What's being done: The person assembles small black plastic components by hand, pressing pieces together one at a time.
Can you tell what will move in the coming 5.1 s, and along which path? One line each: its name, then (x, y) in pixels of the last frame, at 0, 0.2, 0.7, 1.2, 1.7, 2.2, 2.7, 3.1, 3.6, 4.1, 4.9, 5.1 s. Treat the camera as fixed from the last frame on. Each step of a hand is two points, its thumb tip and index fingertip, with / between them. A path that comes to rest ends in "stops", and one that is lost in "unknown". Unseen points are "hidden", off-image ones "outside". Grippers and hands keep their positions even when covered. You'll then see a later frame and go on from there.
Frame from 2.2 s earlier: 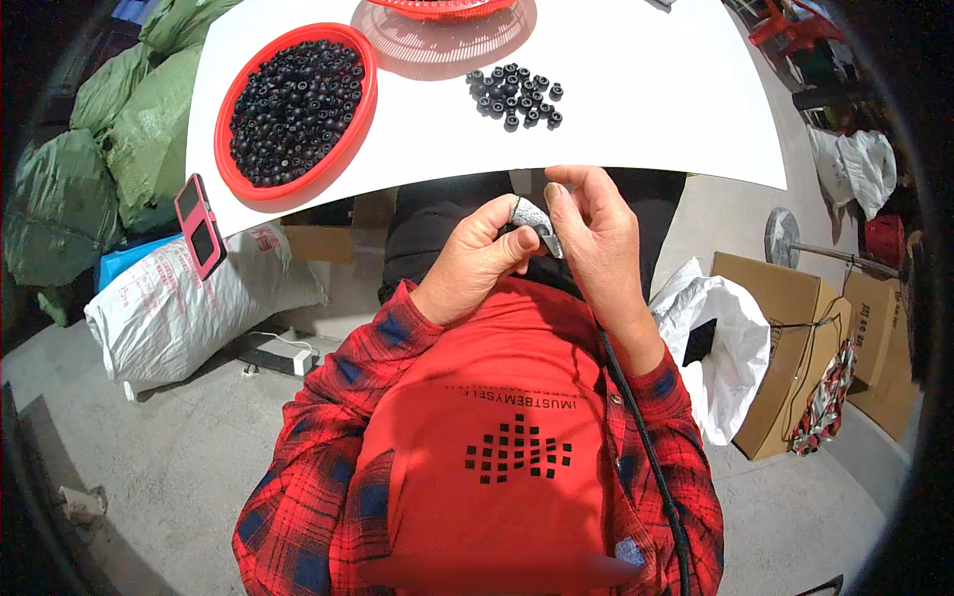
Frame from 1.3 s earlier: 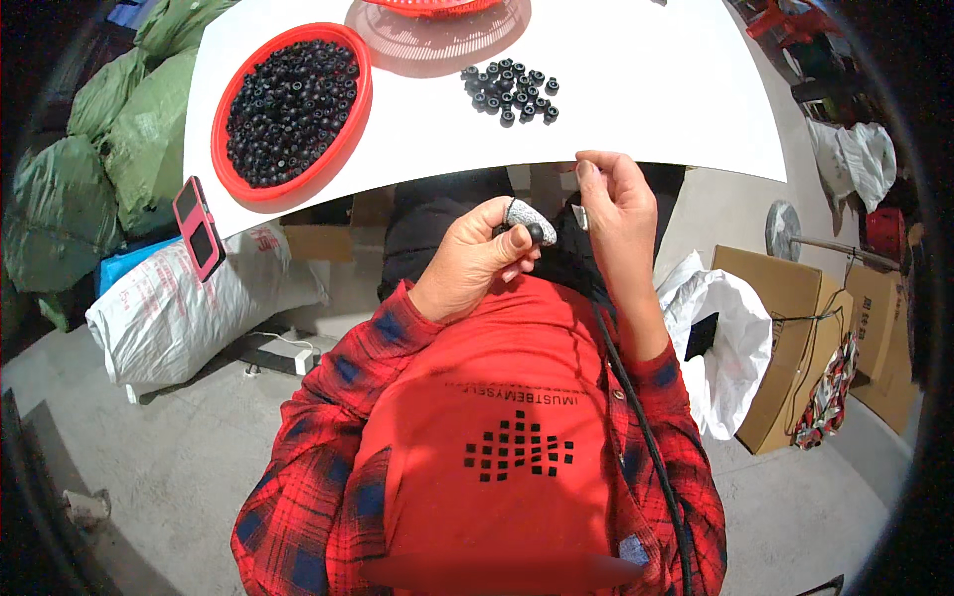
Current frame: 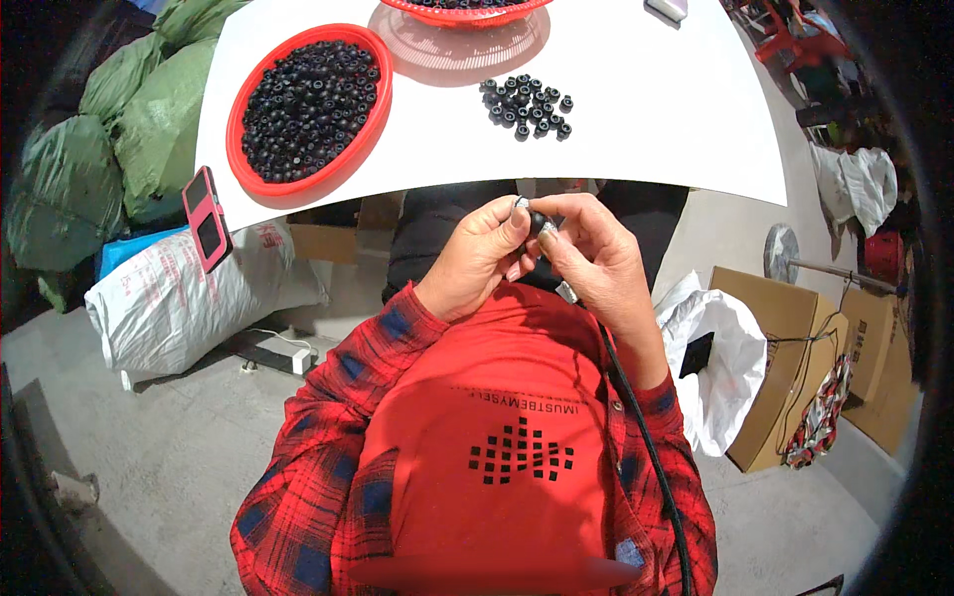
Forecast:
small metal trimming tool: (566, 291) (561, 285) (554, 255) (569, 207) (577, 180) (587, 171) (593, 161) (599, 154) (605, 144) (595, 142) stops
small round black plastic part: (540, 222) (543, 217) (543, 190) (556, 134) (560, 107) (564, 99) (568, 97) (569, 103) (577, 118) (580, 121) stops
left hand: (520, 207)/(541, 219) (523, 204)/(547, 212) (525, 169)/(542, 193) (531, 114)/(559, 131) (539, 92)/(558, 108) (546, 83)/(563, 111) (551, 79)/(570, 107) (553, 87)/(570, 105) (565, 106)/(577, 106) (570, 106)/(576, 126) stops
right hand: (548, 234)/(539, 214) (546, 228)/(543, 210) (546, 204)/(553, 183) (558, 156)/(571, 128) (565, 129)/(574, 102) (577, 120)/(583, 96) (578, 120)/(587, 95) (576, 126)/(579, 92) (609, 93)/(608, 80) (604, 91)/(602, 80) (595, 96)/(593, 87) (594, 98)/(588, 91)

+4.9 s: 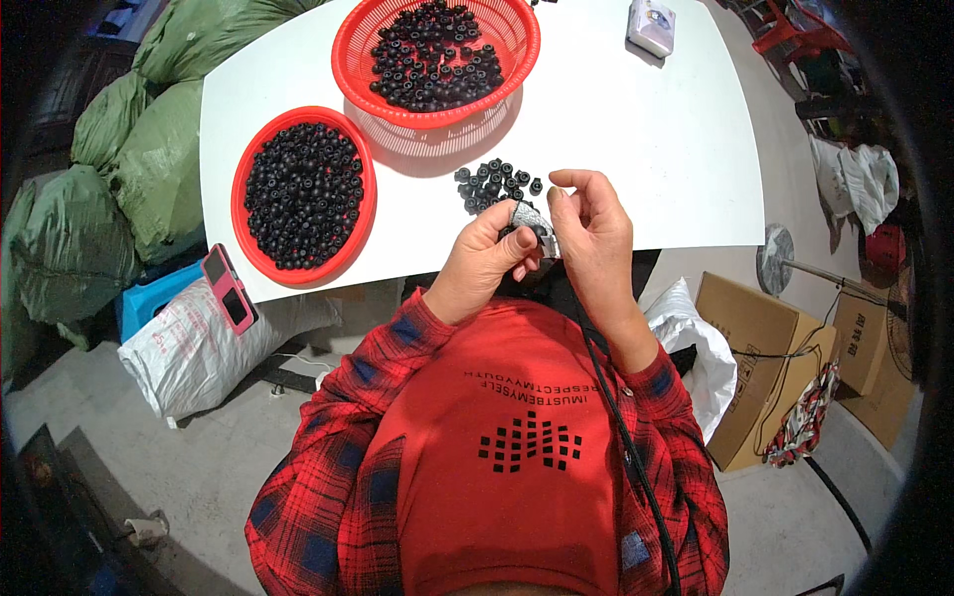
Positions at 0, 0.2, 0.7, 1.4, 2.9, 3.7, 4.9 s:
small metal trimming tool: (552, 247) (553, 249) (584, 221) (562, 277) (550, 289) (562, 275) (568, 275)
small round black plastic part: (538, 234) (538, 237) (550, 264) (531, 227) (532, 222) (536, 229) (532, 234)
left hand: (530, 226)/(535, 237) (528, 226)/(537, 237) (542, 258)/(553, 262) (515, 221)/(529, 222) (515, 200)/(533, 219) (515, 208)/(536, 230) (512, 207)/(537, 232)
right hand: (558, 197)/(557, 184) (557, 198)/(553, 187) (589, 175)/(585, 172) (549, 218)/(544, 215) (535, 237)/(537, 219) (548, 219)/(540, 224) (546, 221)/(536, 232)

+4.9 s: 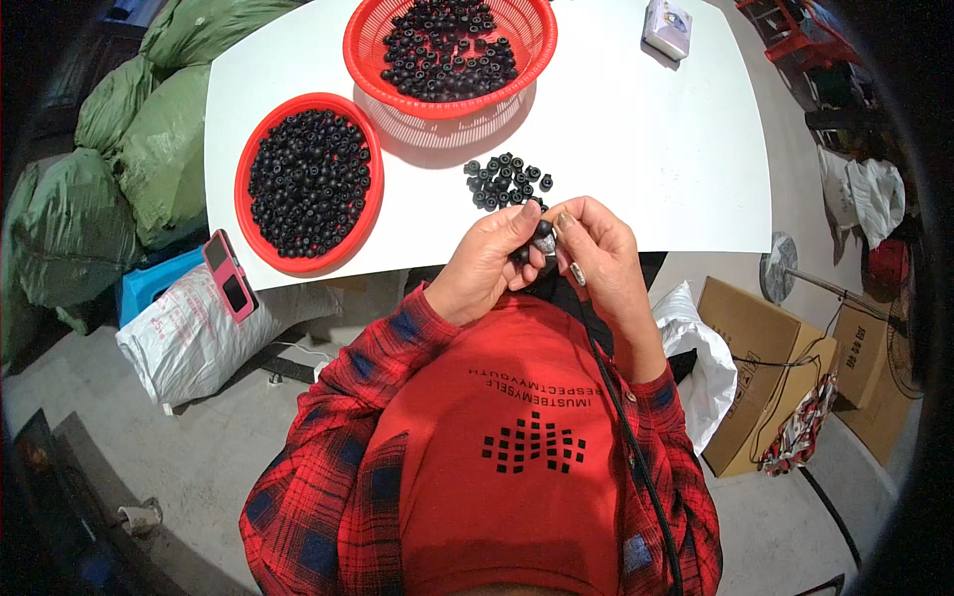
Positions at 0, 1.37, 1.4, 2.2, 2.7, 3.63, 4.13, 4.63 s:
small metal trimming tool: (577, 273) (598, 227) (604, 224) (621, 205) (629, 204) (628, 202) (622, 204) (619, 209)
small round black plastic part: hidden hidden hidden hidden hidden (457, 167) (427, 169) (502, 208)
left hand: (524, 202)/(547, 229) (479, 180)/(499, 195) (468, 175)/(488, 191) (292, 150)/(269, 139) (473, 173)/(464, 169) (460, 176)/(448, 167) (434, 178)/(419, 174) (491, 199)/(507, 200)
right hand: (557, 217)/(547, 228) (587, 185)/(571, 183) (593, 183)/(578, 182) (610, 171)/(593, 173) stops

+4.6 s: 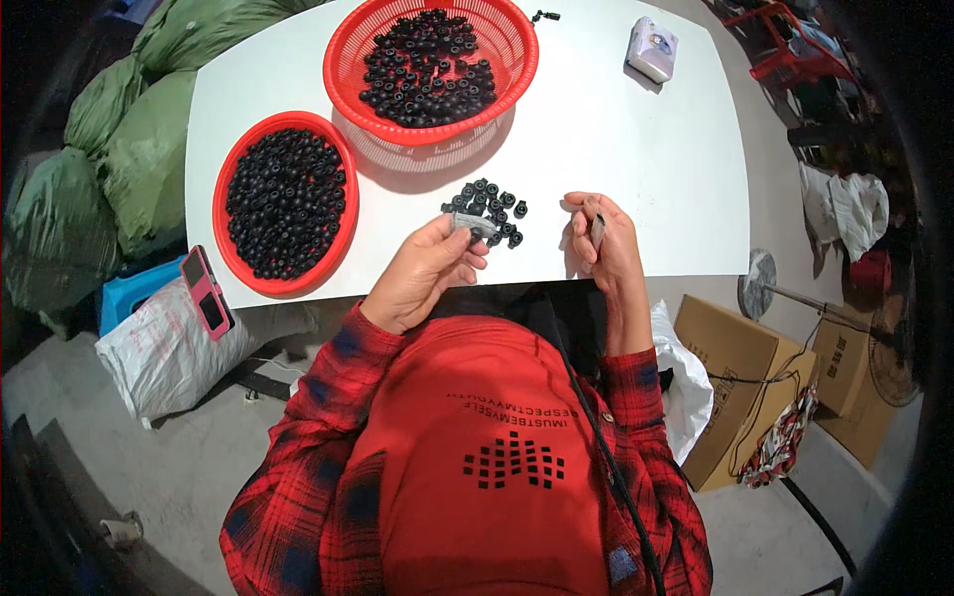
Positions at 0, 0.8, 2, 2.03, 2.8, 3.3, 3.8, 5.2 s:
small metal trimming tool: (593, 235) (588, 243) (534, 307) (534, 308) (539, 281) (533, 282) stops
small round black plastic part: (474, 235) (508, 243) (523, 256) (523, 256) (518, 265) stops
left hand: (463, 227)/(480, 227) (495, 226)/(513, 241) (508, 242)/(523, 261) (509, 243)/(523, 262) (506, 250)/(520, 252) (504, 251)/(522, 261) stops

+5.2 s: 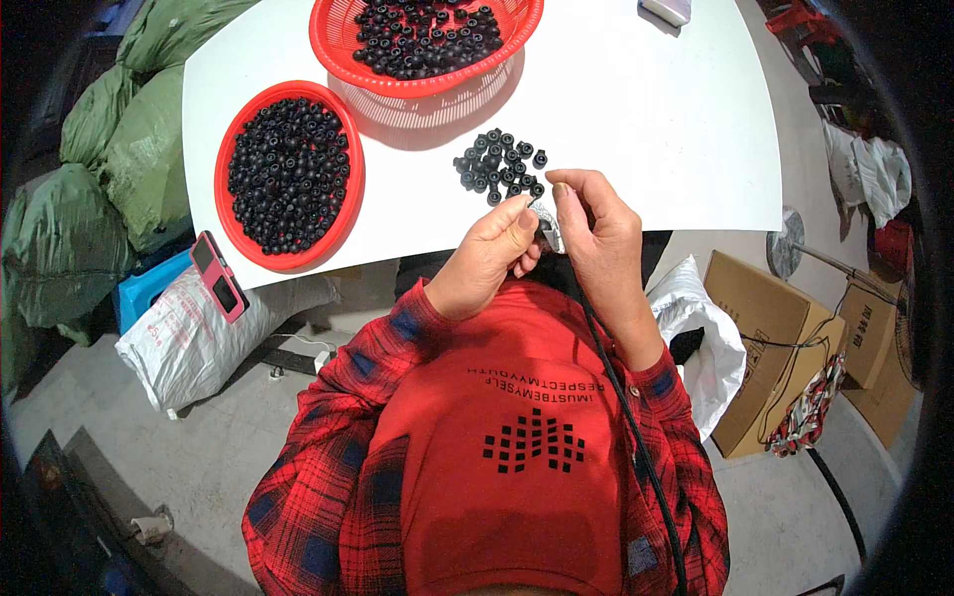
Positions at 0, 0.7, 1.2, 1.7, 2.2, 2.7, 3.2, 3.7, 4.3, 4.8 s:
small metal trimming tool: (556, 240) (550, 238) (575, 238) (556, 267) (564, 259) (560, 275) (562, 272) (566, 269) stops
small round black plastic part: (544, 226) (538, 225) (534, 223) (531, 219) (533, 218) (536, 212) (543, 211) (542, 206) (542, 209) (544, 216)
left hand: (527, 208)/(547, 220) (523, 214)/(543, 210) (517, 207)/(546, 204) (517, 204)/(538, 206) (515, 203)/(537, 212) (521, 206)/(538, 205) (530, 213)/(540, 198) (538, 216)/(535, 187) (532, 208)/(537, 194) (530, 210)/(543, 216)
right hand: (562, 191)/(558, 181) (565, 189)/(559, 178) (574, 188)/(559, 181) (543, 214)/(536, 206) (552, 209)/(540, 202) (544, 225)/(541, 196) (550, 221)/(559, 198) (551, 219)/(558, 204) (552, 219)/(556, 206) (561, 212)/(560, 209)

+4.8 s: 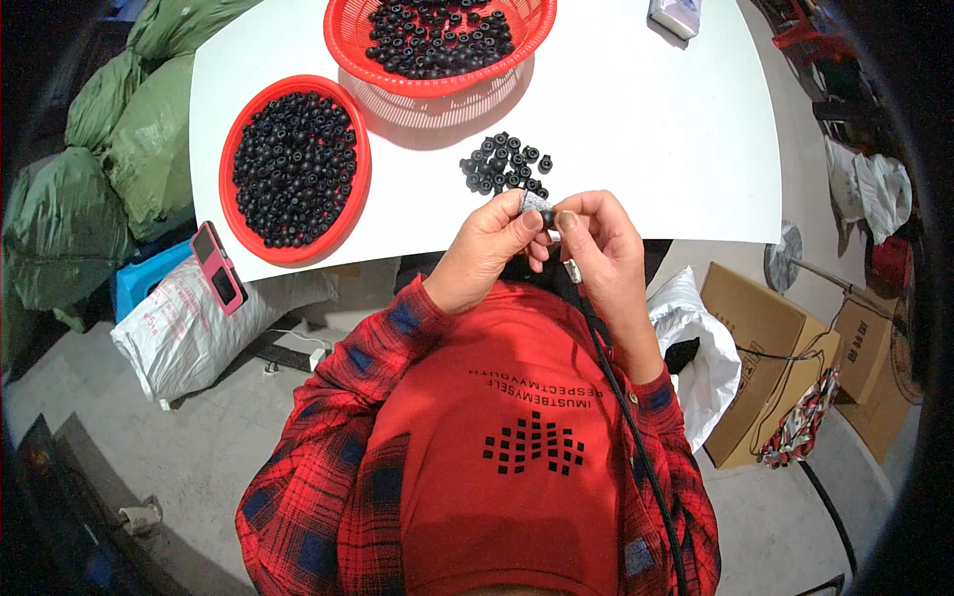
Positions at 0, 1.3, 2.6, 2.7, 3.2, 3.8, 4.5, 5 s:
small metal trimming tool: (572, 271) (570, 263) (564, 260) (564, 260) (562, 260) (561, 261) (563, 254) (582, 251)
small round black plastic part: (547, 219) (551, 238) (550, 246) (550, 246) (551, 246) (551, 246) (547, 254) (546, 241)
left hand: (533, 213)/(546, 219) (540, 226)/(560, 219) (540, 233)/(563, 221) (540, 233)/(563, 221) (540, 234)/(561, 231) (541, 232)/(557, 242) (541, 244)/(553, 255) (536, 227)/(554, 234)

